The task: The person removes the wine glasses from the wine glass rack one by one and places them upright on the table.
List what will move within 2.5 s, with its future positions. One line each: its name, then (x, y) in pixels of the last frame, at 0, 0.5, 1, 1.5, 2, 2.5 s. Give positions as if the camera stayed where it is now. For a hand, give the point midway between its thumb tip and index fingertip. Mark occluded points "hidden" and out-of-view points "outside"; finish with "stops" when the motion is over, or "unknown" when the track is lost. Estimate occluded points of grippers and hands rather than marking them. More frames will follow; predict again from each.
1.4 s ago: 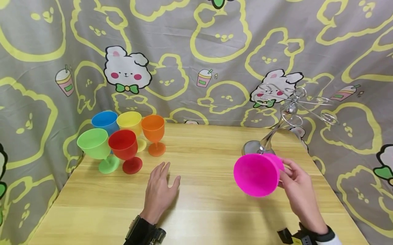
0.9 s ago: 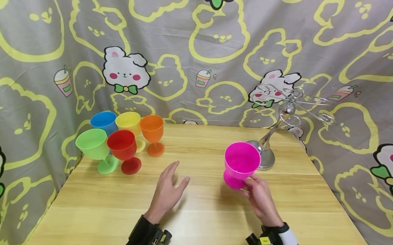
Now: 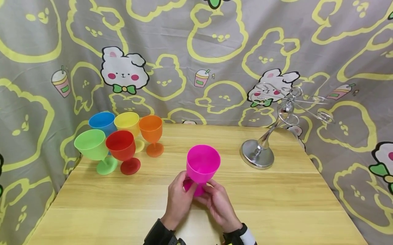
magenta plastic wine glass: (201, 169) (195, 168) (179, 157) (155, 155) (151, 152) (149, 150)
left hand: (201, 179) (197, 173) (181, 166) (162, 165) (158, 161) (156, 160)
right hand: (205, 182) (204, 180) (217, 173) (236, 176) (244, 178) (243, 179)

